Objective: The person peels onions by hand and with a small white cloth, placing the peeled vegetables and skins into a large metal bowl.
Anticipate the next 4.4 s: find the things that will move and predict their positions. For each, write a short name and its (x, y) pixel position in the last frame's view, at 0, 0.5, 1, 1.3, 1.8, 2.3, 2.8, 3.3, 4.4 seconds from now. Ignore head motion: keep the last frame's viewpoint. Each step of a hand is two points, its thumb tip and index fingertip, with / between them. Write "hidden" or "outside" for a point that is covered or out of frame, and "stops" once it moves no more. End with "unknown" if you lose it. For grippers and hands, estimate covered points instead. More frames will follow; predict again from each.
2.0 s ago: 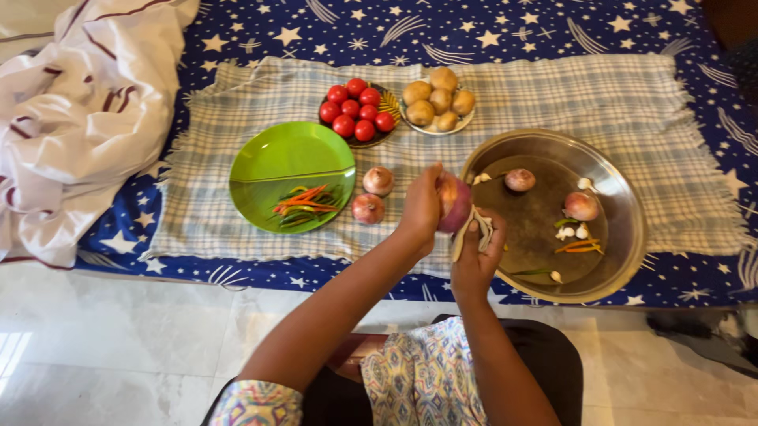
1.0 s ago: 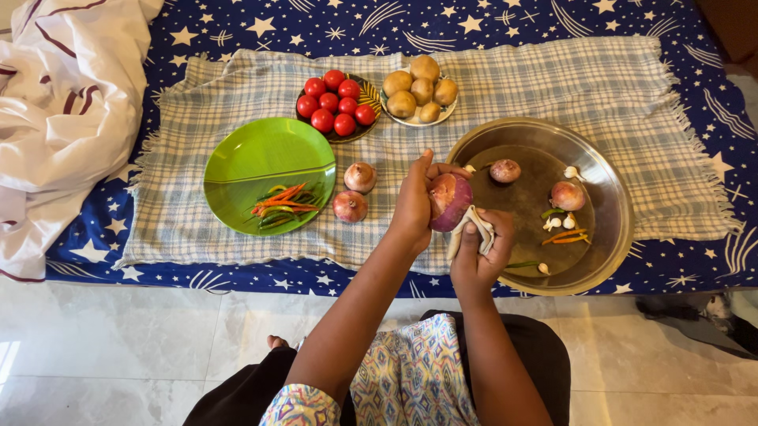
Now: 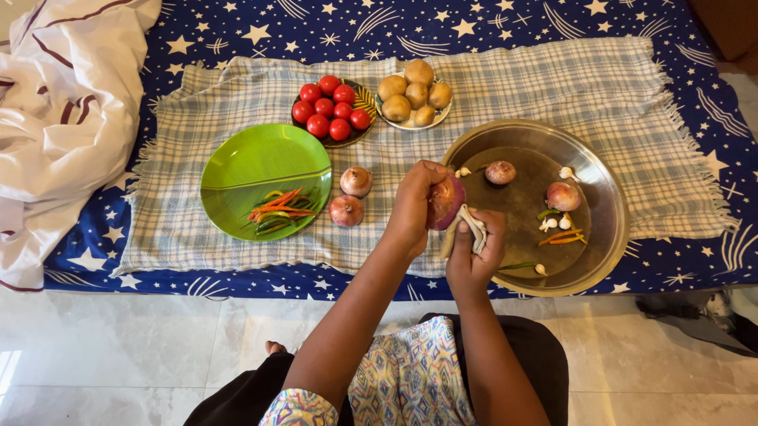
large purple onion: (445, 202) (446, 205) (445, 220) (446, 226) (447, 218) (429, 197) (467, 192) (494, 210) (456, 183)
small white cloth: (469, 228) (472, 226) (475, 229) (478, 228) (478, 218) (458, 223) (490, 220) (532, 215) (482, 211)
left hand: (435, 172)/(446, 173) (437, 176)/(446, 175) (449, 193)/(460, 195) (450, 199)/(464, 202) (444, 186)/(460, 190) (416, 167)/(436, 171) (444, 173)/(466, 163) (485, 207)/(490, 184) (453, 188)/(442, 170)
right hand: (462, 224)/(470, 214) (468, 220)/(474, 209) (479, 222)/(479, 209) (482, 219)/(481, 206) (480, 211)/(477, 201) (456, 217)/(458, 206) (498, 210)/(504, 197) (541, 211)/(552, 198) (479, 208)/(489, 199)

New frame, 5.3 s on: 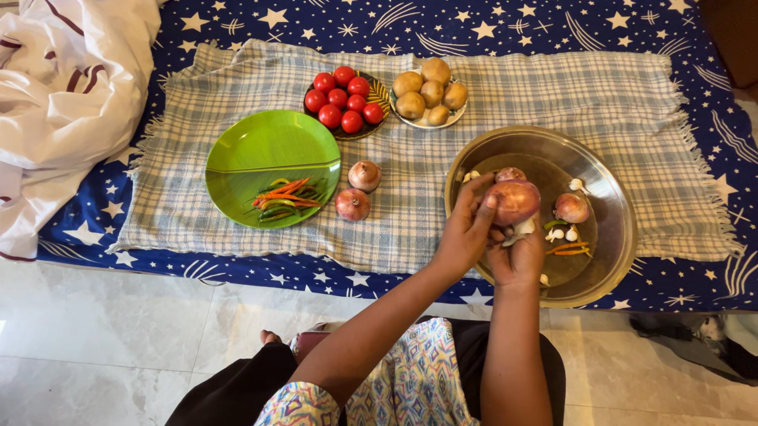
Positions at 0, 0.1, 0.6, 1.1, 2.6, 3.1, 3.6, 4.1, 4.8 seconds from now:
large purple onion: (512, 201) (509, 200) (508, 204) (513, 206) (391, 146) (384, 150) (377, 150) stops
small white cloth: (519, 230) (516, 230) (520, 231) (525, 233) (472, 212) (480, 211) (480, 210) (515, 209) (551, 208)
reddish round onion: (352, 205) (352, 205) (352, 205) (352, 205) (352, 205) (352, 205) (352, 205) (347, 204) (415, 149)
left hand: (493, 201)/(495, 179) (488, 196)/(493, 182) (516, 220)/(493, 191) (511, 213)/(508, 198) (403, 158)/(376, 130) (384, 156)/(380, 127) (386, 160)/(366, 124) (364, 215)/(375, 174) (417, 148)/(416, 135)
right hand: (528, 203)/(516, 192) (525, 202)/(510, 190) (528, 207)/(515, 195) (524, 203)/(514, 203) (477, 205)/(473, 195) (486, 202)/(480, 193) (485, 200)/(479, 193) (524, 201)/(516, 192) (562, 197)/(555, 187)

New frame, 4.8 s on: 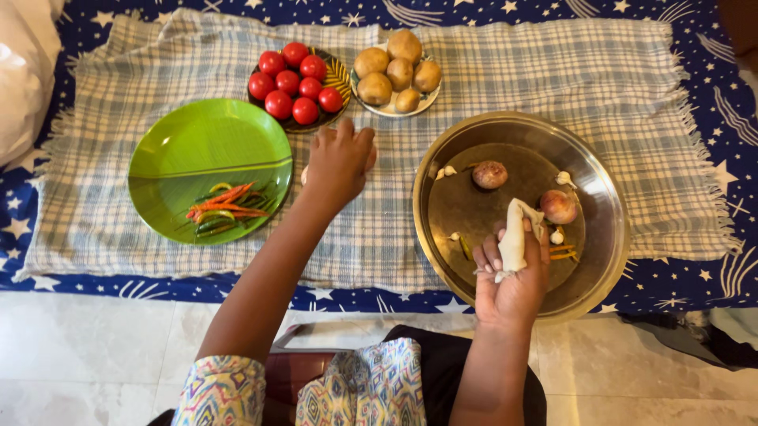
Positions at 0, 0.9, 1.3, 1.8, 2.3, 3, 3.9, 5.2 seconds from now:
small white cloth: (515, 238) (677, 305) outside (734, 356) (574, 252) (380, 285) (387, 278) hidden
pink and yellow onion: (559, 207) (559, 207) (559, 207) (498, 230) (416, 261) (350, 273) (356, 292) (346, 291)
reddish round onion: (365, 156) (367, 140) stops
left hand: (369, 153)/(367, 138) (380, 160)/(389, 123) (511, 199)/(531, 176) (556, 223)/(576, 214) (426, 289)/(419, 243) (344, 282)/(349, 257) (341, 311)/(354, 270) (308, 307)/(331, 272)
right hand: (528, 226)/(521, 213) (700, 308)/(681, 287) outside outside (596, 248)/(583, 233) (362, 286)/(376, 268) (380, 266)/(375, 261) (358, 275)/(355, 272)

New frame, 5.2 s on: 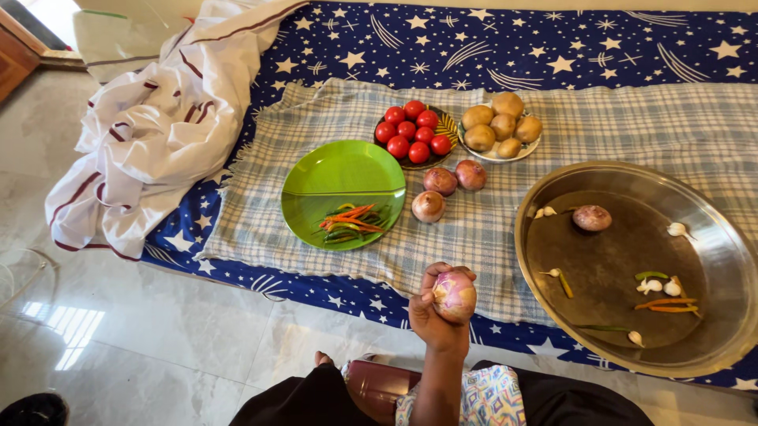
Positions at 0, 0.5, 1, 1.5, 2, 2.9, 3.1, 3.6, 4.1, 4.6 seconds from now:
small white cloth: hidden hidden hidden (489, 290) (496, 277) (489, 274) (481, 272) (492, 270) (494, 267) (487, 269)
pink and yellow onion: (454, 295) (457, 295) (457, 288) (457, 277) (463, 287) (461, 268) (456, 262) (462, 271) (466, 270) (457, 261)
left hand: (427, 293)/(447, 269) (430, 292)/(449, 267) (427, 284)/(448, 260) (436, 285)/(444, 256) (454, 289)/(452, 262) (437, 270)/(446, 251) (441, 266)/(446, 251) (451, 271)/(451, 251) (448, 270)/(450, 252) (447, 275)/(438, 255)
right hand: (466, 282)/(464, 276) (460, 278)/(448, 270) (496, 305)/(497, 284) (474, 281)/(491, 258) (490, 262)/(494, 254) (493, 258)/(492, 254) (486, 262)/(489, 255) (490, 255)/(491, 251) (503, 250)/(493, 248) (492, 256)/(490, 250)

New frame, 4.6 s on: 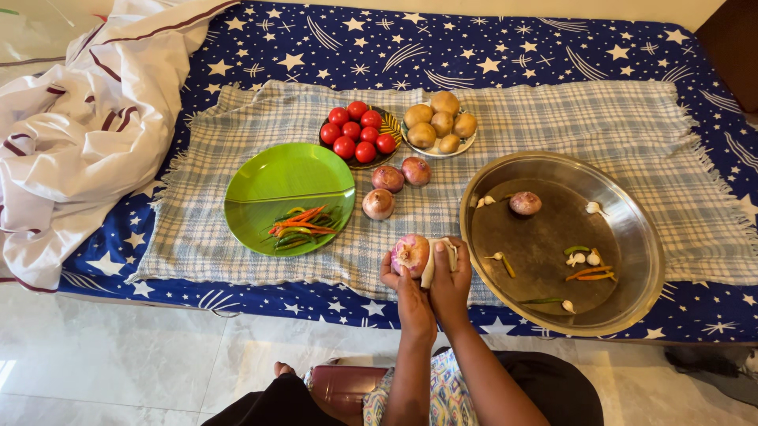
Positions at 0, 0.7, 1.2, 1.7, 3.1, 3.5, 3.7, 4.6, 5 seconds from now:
small white cloth: (438, 259) (438, 266) (445, 260) (448, 258) (435, 266) (429, 269) stops
pink and yellow onion: (410, 254) (412, 263) (420, 273) (424, 261) (410, 276) (408, 280) (407, 278) (391, 260) (400, 266)
left hand: (401, 269)/(391, 250) (414, 268)/(399, 250) (403, 273)/(407, 252) (433, 270)/(406, 251) (393, 272)/(402, 255) (382, 272)/(399, 260) (381, 270)/(397, 257) (379, 268)/(372, 250) (393, 277)/(385, 251)
right hand: (442, 246)/(439, 241) (431, 253)/(436, 249) (440, 246)/(436, 244) (454, 238)/(443, 238) (427, 250)/(426, 251) (421, 252)/(418, 255) stops

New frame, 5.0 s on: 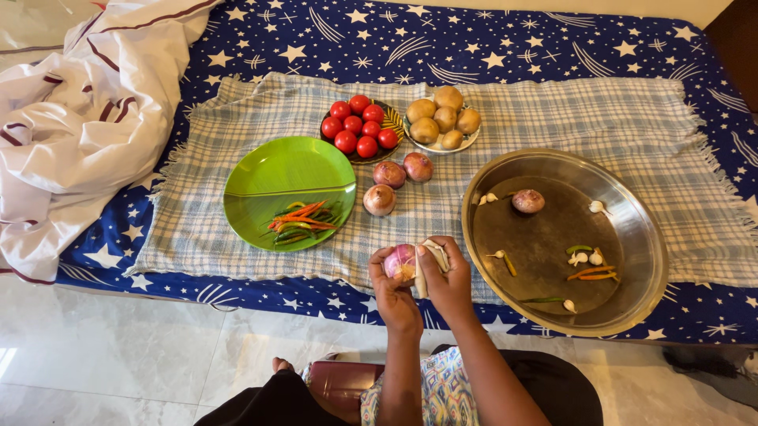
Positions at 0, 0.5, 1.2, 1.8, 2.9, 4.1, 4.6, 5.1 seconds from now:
pink and yellow onion: (402, 263) (407, 271) (410, 266) (399, 258) (410, 284) (396, 259) (395, 254) (409, 268)
left hand: (395, 274)/(387, 247) (385, 268)/(396, 252) (388, 268)/(394, 247) (393, 264)/(382, 249) (380, 273)/(408, 261) (378, 269)/(385, 249) (393, 262)/(382, 253) (410, 273)/(403, 251)

